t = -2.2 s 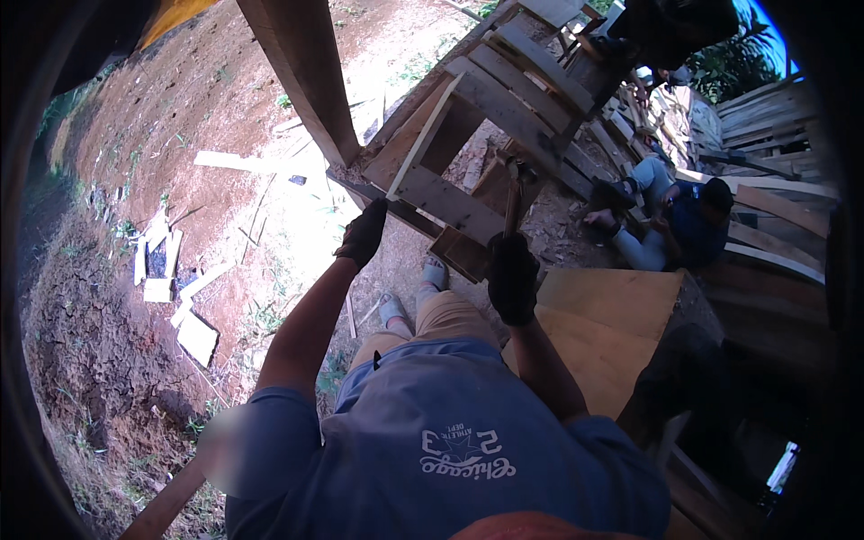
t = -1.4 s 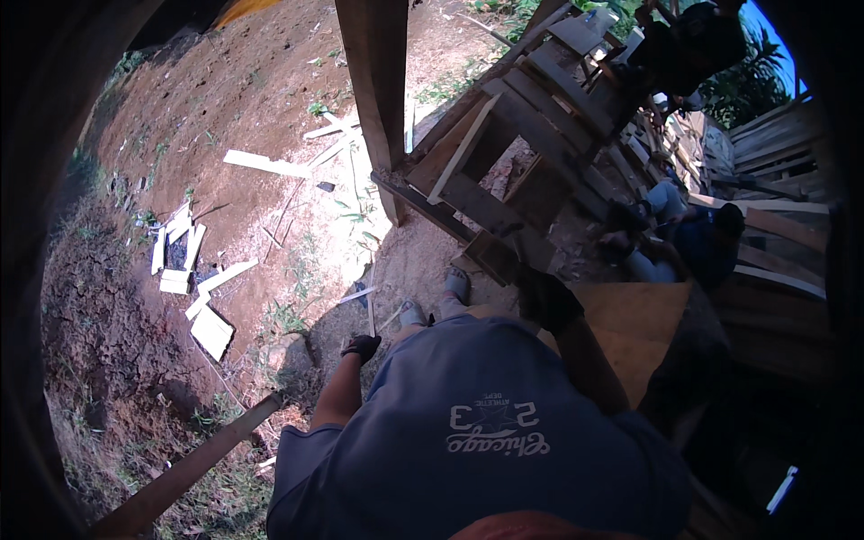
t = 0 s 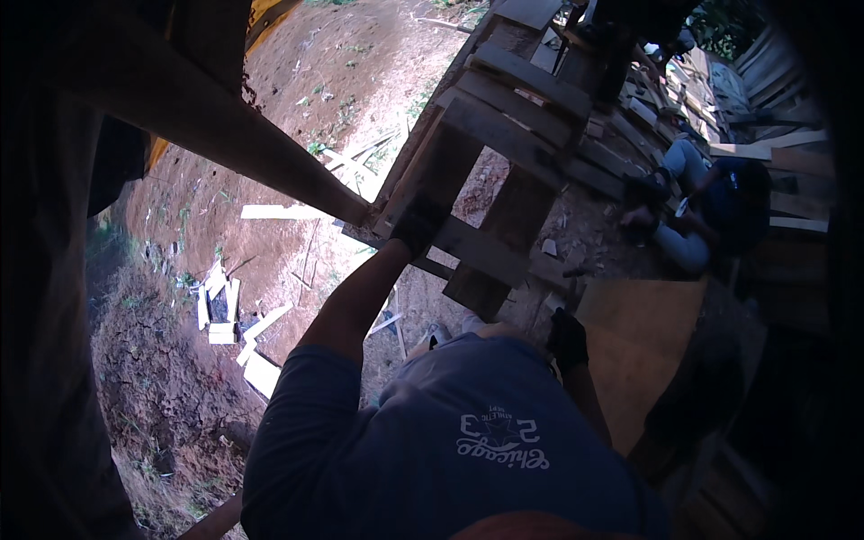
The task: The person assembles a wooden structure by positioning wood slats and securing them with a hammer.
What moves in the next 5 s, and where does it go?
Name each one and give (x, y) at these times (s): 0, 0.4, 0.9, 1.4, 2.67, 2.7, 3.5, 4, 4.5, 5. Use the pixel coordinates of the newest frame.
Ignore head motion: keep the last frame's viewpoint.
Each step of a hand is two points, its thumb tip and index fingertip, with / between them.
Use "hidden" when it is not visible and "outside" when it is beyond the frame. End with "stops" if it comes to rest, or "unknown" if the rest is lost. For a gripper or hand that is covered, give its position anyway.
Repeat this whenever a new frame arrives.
claw hammer: (571, 297) (546, 259) (512, 262) (511, 245) (496, 240) (493, 237) (485, 185) (505, 153) (550, 174) (553, 198)
U-shaped frame of nailed wooden slats: (477, 189) (475, 192) (471, 186) (471, 186) (460, 190) (456, 189) (439, 209) (441, 221) (469, 220) (460, 230)
left hand: (434, 226)/(446, 207) (430, 247)/(437, 219) (385, 405)/(376, 404) (402, 408)/(397, 404) (460, 305)/(449, 294) (462, 301)/(451, 291) (441, 300)/(441, 302) (449, 320)/(438, 323) (456, 321)/(437, 317) (443, 330)/(425, 323)
right hand: (562, 310)/(553, 318) (545, 292)/(542, 297) (523, 290)/(524, 286) (531, 272)/(535, 270) (507, 269)/(497, 257) (502, 271)/(491, 259) (502, 223)/(504, 201) (496, 185)/(517, 168) (551, 204)/(544, 196) (537, 229)/(553, 237)

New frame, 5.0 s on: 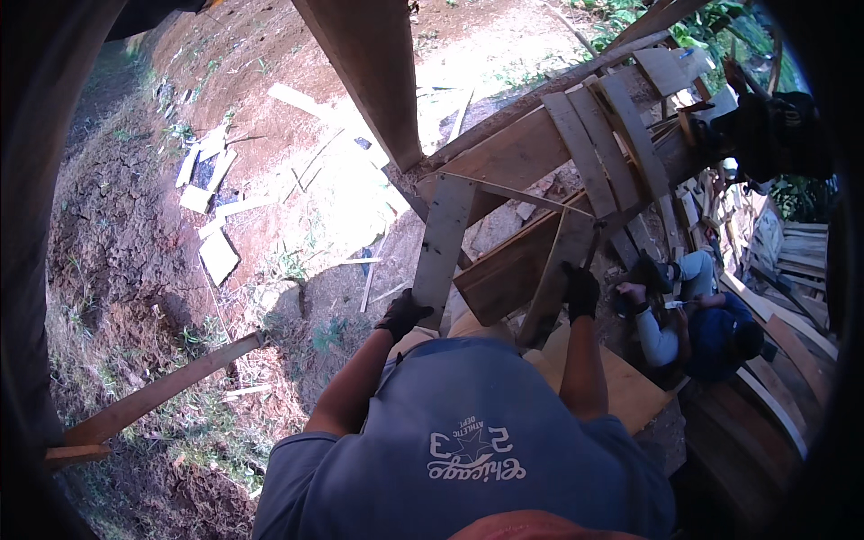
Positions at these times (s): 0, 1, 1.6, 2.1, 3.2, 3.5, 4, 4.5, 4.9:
claw hammer: (591, 248) (604, 239) (482, 173) (477, 196) (472, 188) (500, 181) (560, 197) hidden hidden
U-shaped frame of nailed wooden slats: (502, 232) (511, 237) (508, 236) (514, 240) (512, 236) (507, 235) (511, 231) (518, 241) (526, 239)
left hand: (433, 312)/(416, 295) (432, 292)/(414, 302) (432, 325)/(424, 308) (430, 319)/(430, 308) (429, 312)/(428, 311) (432, 308)/(421, 311) (429, 327)/(430, 308) (435, 325)/(424, 327) (433, 326)/(418, 323)
right hand: (562, 267)/(570, 279) (590, 259)/(595, 258) (492, 221)/(494, 203) (489, 232)/(495, 224) (489, 224)/(495, 221) (496, 223)/(497, 223) (535, 225)/(542, 230) (499, 299)/(504, 297) (474, 269)/(479, 261)

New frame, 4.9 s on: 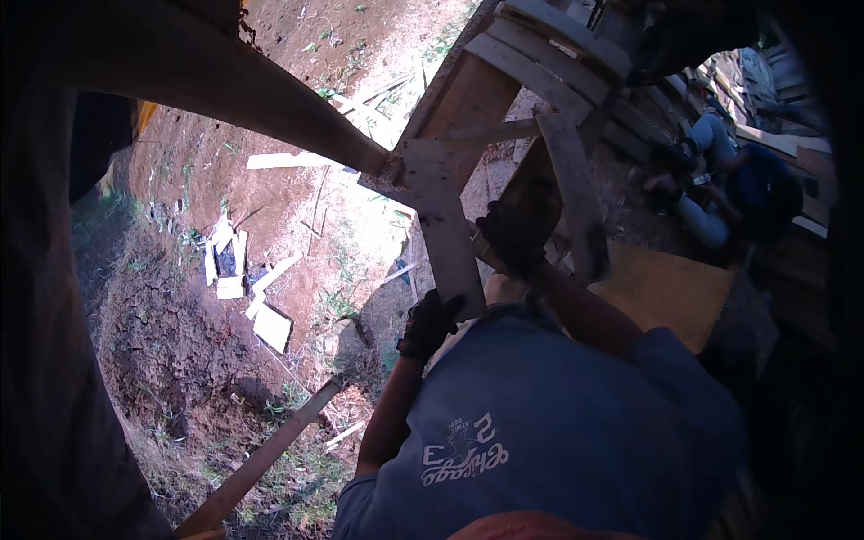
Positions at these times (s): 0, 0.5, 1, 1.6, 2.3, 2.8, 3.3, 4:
claw hammer: hidden hidden hidden hidden hidden (505, 186) (447, 152) (440, 143)
long wide wooden plank: (481, 94) (480, 94) (505, 101) (477, 123) (467, 121) stops
left hand: (461, 302)/(449, 305) (466, 305)/(457, 308) (470, 314)/(460, 305) (459, 302)/(452, 302) (461, 299)/(454, 284) (465, 303)/(457, 284) stops
right hand: (480, 231)/(481, 221) (458, 169)/(458, 161) (489, 178)/(483, 160) (457, 212)/(455, 208) (518, 228)/(520, 216) (508, 225)/(508, 213) (483, 188)/(474, 180) (466, 186)/(470, 173)

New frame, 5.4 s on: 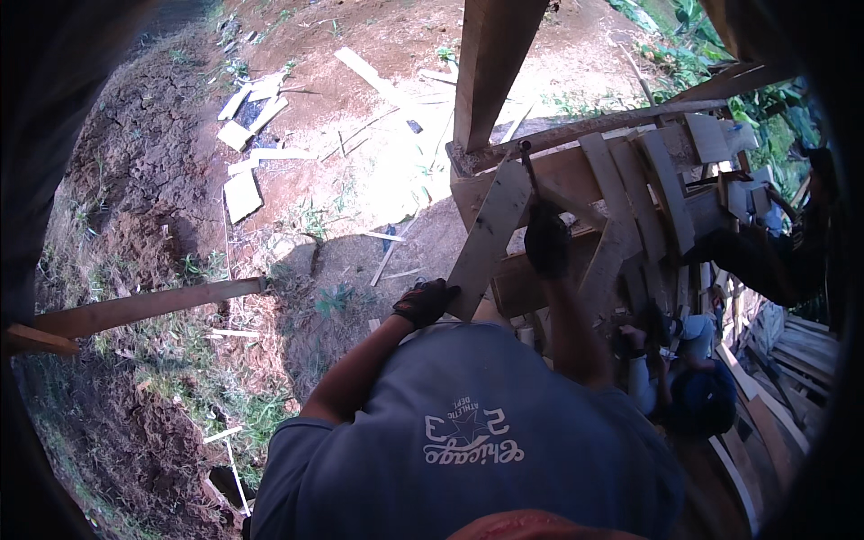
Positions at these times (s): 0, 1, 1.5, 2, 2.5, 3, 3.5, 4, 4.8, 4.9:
claw hammer: (531, 174) (532, 178) (552, 175) (510, 186) (588, 156) (554, 173) (524, 179) (543, 160) (567, 169) (521, 184)
right hand: (536, 217)/(540, 206) (529, 223)/(534, 210) (533, 227)/(538, 214) (520, 223)/(520, 218) (557, 212)/(562, 202) (538, 224)/(541, 217) (527, 220)/(530, 216) (525, 222)/(529, 209) (533, 220)/(537, 209) (529, 230)/(531, 219)

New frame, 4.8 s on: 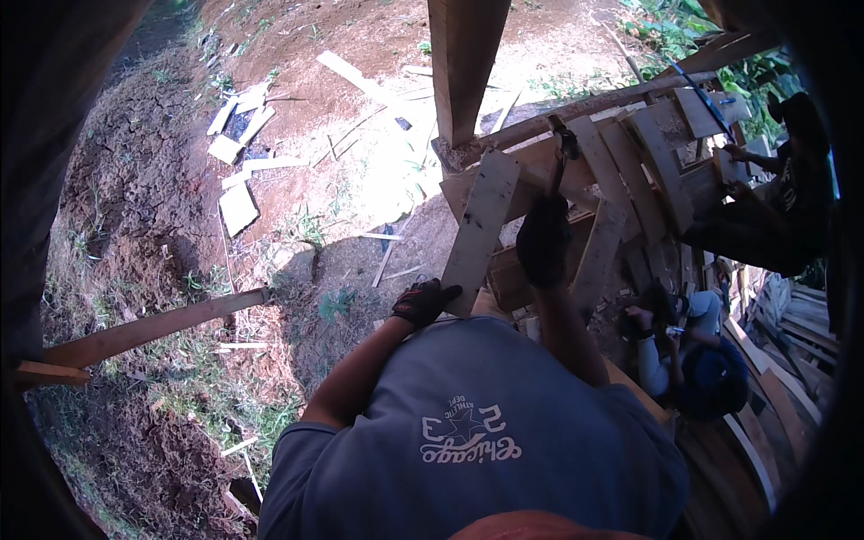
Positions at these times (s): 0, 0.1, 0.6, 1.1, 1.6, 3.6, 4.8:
claw hammer: (559, 159) (514, 177) (530, 161) (580, 157) (508, 176) (554, 161) (511, 161)

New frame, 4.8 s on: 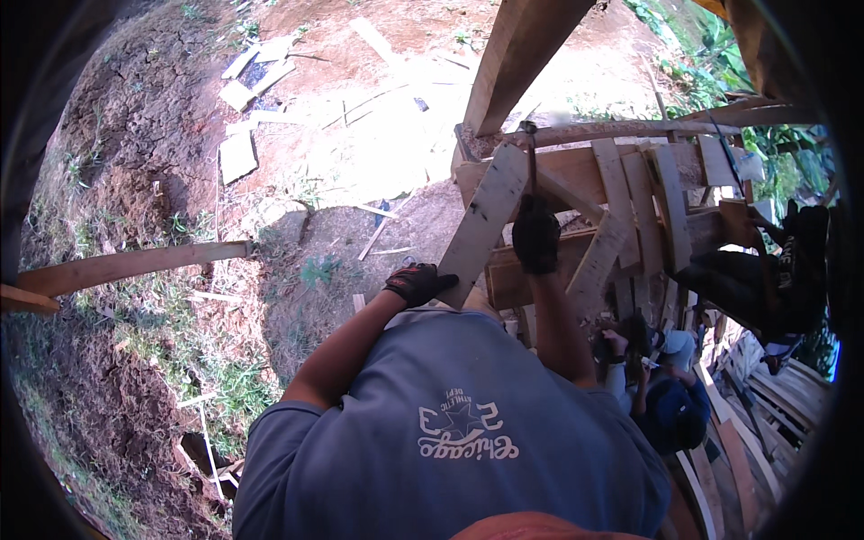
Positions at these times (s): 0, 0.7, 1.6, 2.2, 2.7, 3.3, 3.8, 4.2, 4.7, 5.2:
claw hammer: (531, 161) (592, 185) hidden hidden hidden hidden hidden (540, 321) (582, 368) hidden
U-shaped frame of nailed wooden slats: (553, 227) (551, 221) (593, 254) (586, 258) (594, 244) (609, 242) (609, 239) (561, 269) (584, 309) (567, 289)
left hand: (454, 281)/(434, 280) (459, 305)/(440, 291) (456, 319)/(444, 310) (452, 316)/(444, 307) (455, 314)/(455, 304) (477, 311)/(499, 284) (454, 285)/(468, 260) (445, 284)/(467, 266) (461, 265)/(496, 261) (460, 253)/(488, 243)
right hand: (530, 208)/(532, 206) (546, 227)/(545, 222) (531, 299)/(545, 287) (521, 307)/(529, 296) (528, 294)/(536, 281) (558, 282)/(573, 270) (528, 279)/(538, 264) (509, 343)/(509, 338) (555, 361)/(566, 356) (590, 290)/(594, 286)

